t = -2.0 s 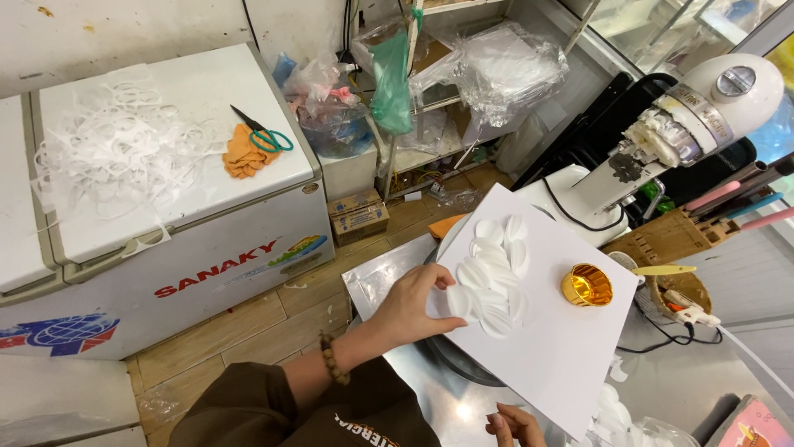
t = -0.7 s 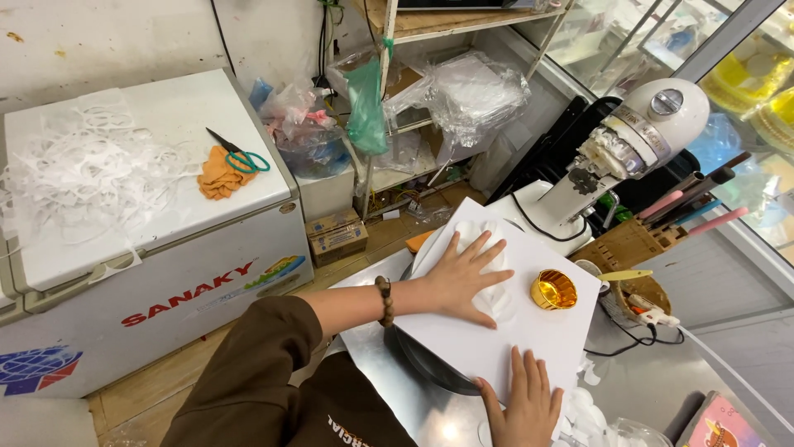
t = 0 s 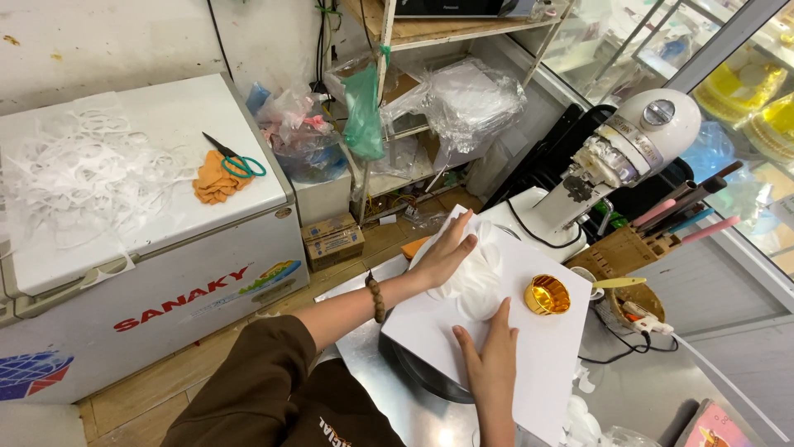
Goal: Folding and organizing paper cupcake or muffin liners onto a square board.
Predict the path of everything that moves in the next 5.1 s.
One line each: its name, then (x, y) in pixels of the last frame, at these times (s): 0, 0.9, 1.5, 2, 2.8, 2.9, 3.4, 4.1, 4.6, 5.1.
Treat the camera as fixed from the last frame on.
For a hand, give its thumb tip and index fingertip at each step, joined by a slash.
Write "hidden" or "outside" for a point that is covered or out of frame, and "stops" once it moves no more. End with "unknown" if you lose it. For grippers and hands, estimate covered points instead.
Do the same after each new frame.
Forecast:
white paper liner circle: hidden hidden hidden hidden hidden (548, 435) (571, 439) outside (504, 423) (511, 422)
left hand: (471, 239)/(466, 210) (400, 249)/(415, 215) (431, 341)/(444, 311) (436, 338)/(446, 311) unknown
right hand: (457, 327)/(511, 302) outside outside/(542, 429) (538, 441)/(542, 434) (539, 435)/(540, 432) (537, 434)/(541, 435) outside outside/(508, 441) outside/(520, 439) (500, 434)/(507, 428)

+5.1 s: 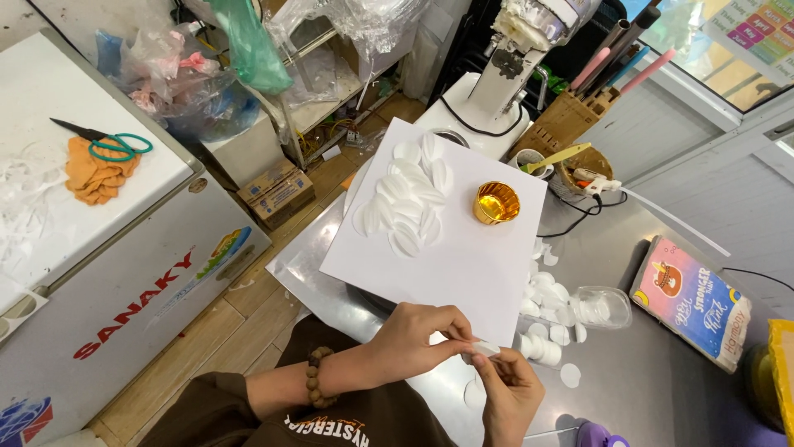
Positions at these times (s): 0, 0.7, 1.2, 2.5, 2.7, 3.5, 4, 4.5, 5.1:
white paper liner circle: (484, 349) (466, 343) (469, 344) (466, 349) (464, 352) (476, 349) (409, 278) (384, 260) (383, 251)
left hand: (471, 348)/(464, 336) (466, 343)/(456, 342) (457, 340)/(446, 337) (451, 344)/(452, 347) (443, 340)/(449, 347) (446, 344)/(462, 343) (416, 305)/(419, 258) (396, 283)/(386, 245) (391, 277)/(382, 250)
right hand: (478, 357)/(483, 350) (465, 352)/(465, 349) (465, 358)/(469, 345) (459, 351)/(465, 347) (460, 354)/(465, 348) (478, 355)/(480, 351) (536, 339)/(536, 337) (530, 356)/(533, 354) (521, 342)/(522, 329)

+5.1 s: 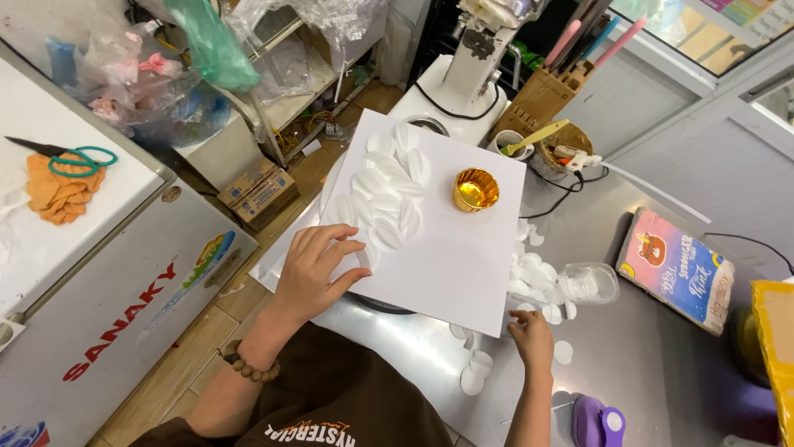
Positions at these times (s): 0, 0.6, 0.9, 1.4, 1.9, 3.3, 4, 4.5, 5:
white paper liner circle: (368, 255) (368, 255) (368, 255) (368, 255) (368, 255) (368, 255) (368, 255) (363, 242) (364, 238)
thin white brush: (550, 409) (545, 409) (543, 409) (539, 409) hidden (463, 343) (484, 355) (530, 353) (538, 344)
white paper liner circle: hidden hidden hidden hidden hidden hidden hidden (531, 320) (517, 312)
left hand: (371, 275)/(360, 248) (372, 286)/(359, 235) (369, 276)/(356, 227) (361, 258)/(349, 241) (366, 267)/(359, 256) (396, 304)/(396, 298) (402, 301)/(403, 295) (375, 267)/(348, 252) (367, 254)/(355, 244)
right hand: (512, 326)/(512, 313) (516, 320)/(520, 318) (537, 328)/(542, 324) (540, 394)/(557, 404) (584, 372)/(592, 367) (455, 329)/(473, 328) (493, 331)/(496, 323) (538, 322)/(546, 326) (522, 338)/(527, 333)

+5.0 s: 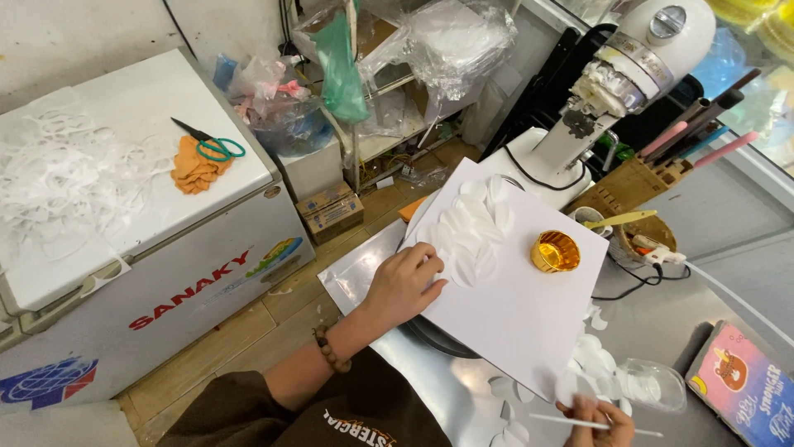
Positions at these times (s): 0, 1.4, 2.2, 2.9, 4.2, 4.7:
thin white brush: (595, 425) (531, 407) (540, 412) (522, 410) (552, 426) (555, 422)
white paper liner circle: (567, 387) (528, 356) stops
white paper liner circle: hidden (491, 375) (510, 368) (493, 355) (453, 316) (453, 316)
left hand: (443, 285)/(435, 272) (485, 367)/(487, 353) (435, 274)/(435, 265) (479, 335)/(485, 331) (503, 421)/(507, 410) (491, 418)/(503, 387)
right hand: (570, 417)/(575, 413) (505, 381)/(505, 369) (519, 376)/(523, 369) (506, 369)/(513, 359) (534, 392)/(539, 371) (522, 397)/(534, 383)

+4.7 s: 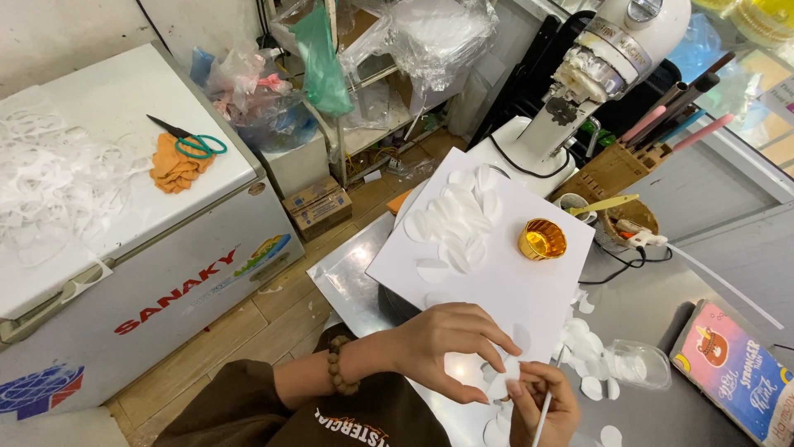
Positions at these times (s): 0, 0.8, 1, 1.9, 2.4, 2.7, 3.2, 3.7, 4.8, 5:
thin white brush: (546, 404) (547, 409) (551, 408) (629, 348) (560, 393) (588, 393) (611, 251) (590, 361) (626, 384) (601, 398)
white paper liner circle: (507, 371) (510, 371) (508, 359) (476, 329) (522, 368) (512, 355) (505, 340) (502, 328) (524, 360) (532, 347)
left hand: (482, 400)/(493, 369) (486, 388)/(497, 359) (484, 374)/(490, 347) (457, 320)/(469, 309) (500, 350)/(517, 347) (494, 343)/(507, 337) (489, 358)/(512, 290) (489, 333)/(527, 286) (498, 345)/(536, 296) (515, 364)/(548, 311)
right hand: (513, 381)/(525, 367) (493, 389)/(514, 387) (524, 394)/(535, 364) (657, 357)/(609, 343) (552, 401)/(556, 394) (590, 399)/(572, 380) (579, 239)/(575, 245) (559, 343)/(555, 336) (567, 358)/(556, 357) (599, 360)/(568, 344)

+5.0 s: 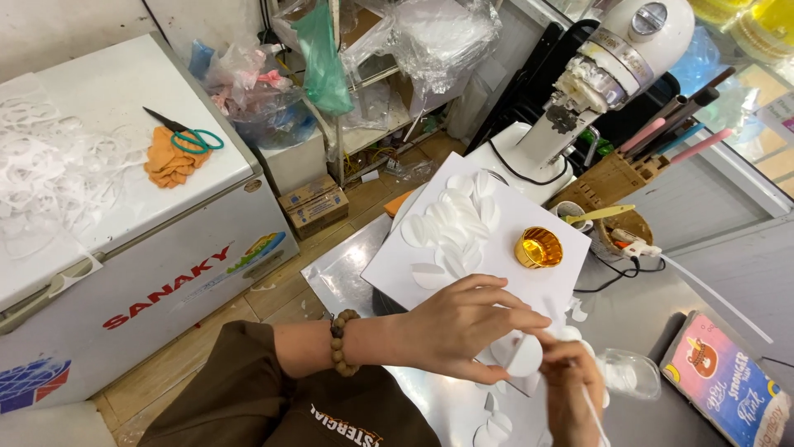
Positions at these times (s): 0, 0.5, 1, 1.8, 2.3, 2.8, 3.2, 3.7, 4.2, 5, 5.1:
thin white brush: (591, 407) (612, 427) (584, 438) (560, 414) (559, 416) (552, 408) (548, 424) (550, 396) (513, 373) (636, 445) outside
white paper liner circle: hidden hidden (526, 356) (533, 349) (535, 351) (523, 355) (510, 357) (444, 307) (464, 313) (505, 314) (505, 314)
white paper liner circle: (524, 355) (568, 380) (548, 378) hidden hidden hidden hidden (512, 354) (494, 324) (614, 403) (611, 408)
left hand: (507, 373)/(541, 321) (517, 357)/(528, 343) (525, 343)/(510, 331) (527, 342)/(512, 348) (527, 349)/(517, 353) (526, 351)/(528, 343) (514, 348)/(508, 347) (463, 307)/(459, 290) (457, 301)/(449, 296) (433, 331)/(449, 315) (443, 346)/(457, 331)
right hand: (589, 370)/(559, 353) (578, 390)/(577, 389) (561, 391)/(557, 392) (539, 364)/(539, 362) (537, 365)/(538, 363) (528, 368)/(534, 364) (519, 375)/(529, 369) (533, 350)/(532, 353) (493, 339)/(505, 320) (616, 413)/(621, 409) (617, 424)/(628, 422)

